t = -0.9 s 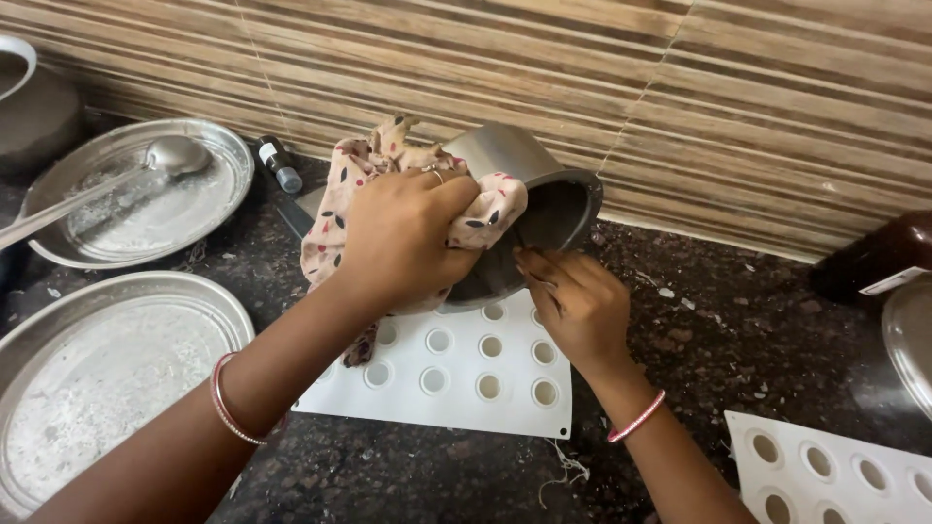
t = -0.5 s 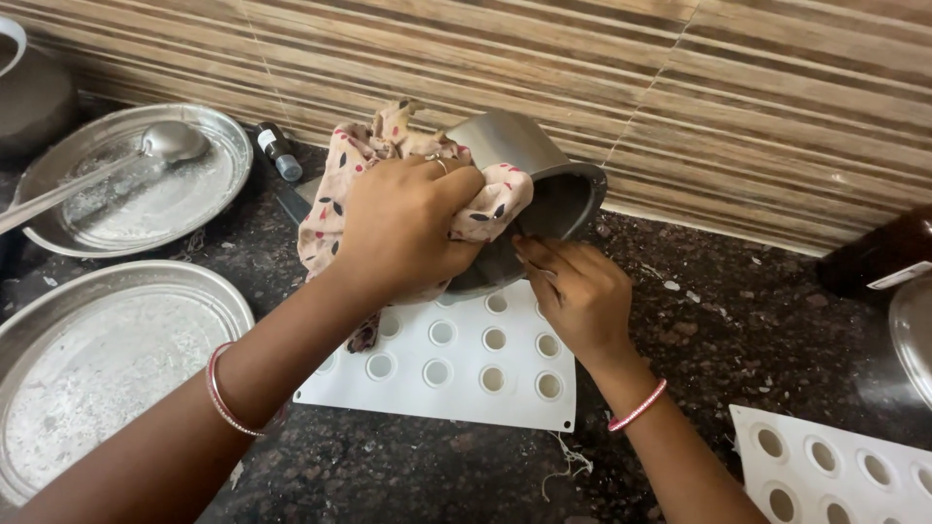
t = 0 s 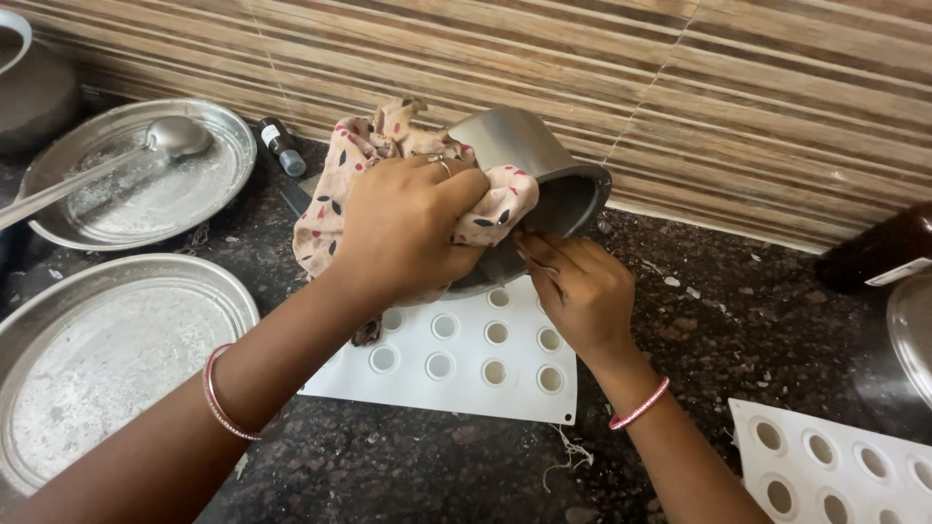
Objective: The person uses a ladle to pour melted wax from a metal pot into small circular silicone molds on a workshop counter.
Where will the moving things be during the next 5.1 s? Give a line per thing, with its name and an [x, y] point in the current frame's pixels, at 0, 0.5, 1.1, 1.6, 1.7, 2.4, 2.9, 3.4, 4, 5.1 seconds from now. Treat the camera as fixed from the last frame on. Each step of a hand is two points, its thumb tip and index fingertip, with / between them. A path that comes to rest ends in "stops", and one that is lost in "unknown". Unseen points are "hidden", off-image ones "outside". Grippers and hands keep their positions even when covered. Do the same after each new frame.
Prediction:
steel pot with flared rim: [517, 198] [516, 198] [516, 194] [519, 192] [522, 193] [539, 189] [540, 181] [513, 176] outside outside
pink patterned cloth: [395, 189] [395, 187] [400, 189] [406, 187] [407, 187] [418, 184] [414, 176] [393, 234] outside outside
small steel ladle: [524, 239] hidden hidden hidden hidden hidden [536, 252] [573, 215] outside outside
left hand: [479, 231]/[472, 201] [476, 234]/[469, 205] [488, 251]/[475, 212] [502, 256]/[487, 211] [503, 257]/[488, 214] [492, 245]/[495, 234] [494, 225]/[494, 208] [427, 156]/[423, 137] outside/[555, 508] outside
right hand: [525, 253]/[521, 235] [524, 256]/[519, 235] [523, 256]/[521, 238] [529, 257]/[529, 241] [529, 257]/[529, 241] [542, 270]/[548, 261] [542, 257]/[544, 245] [604, 193]/[614, 186] outside outside

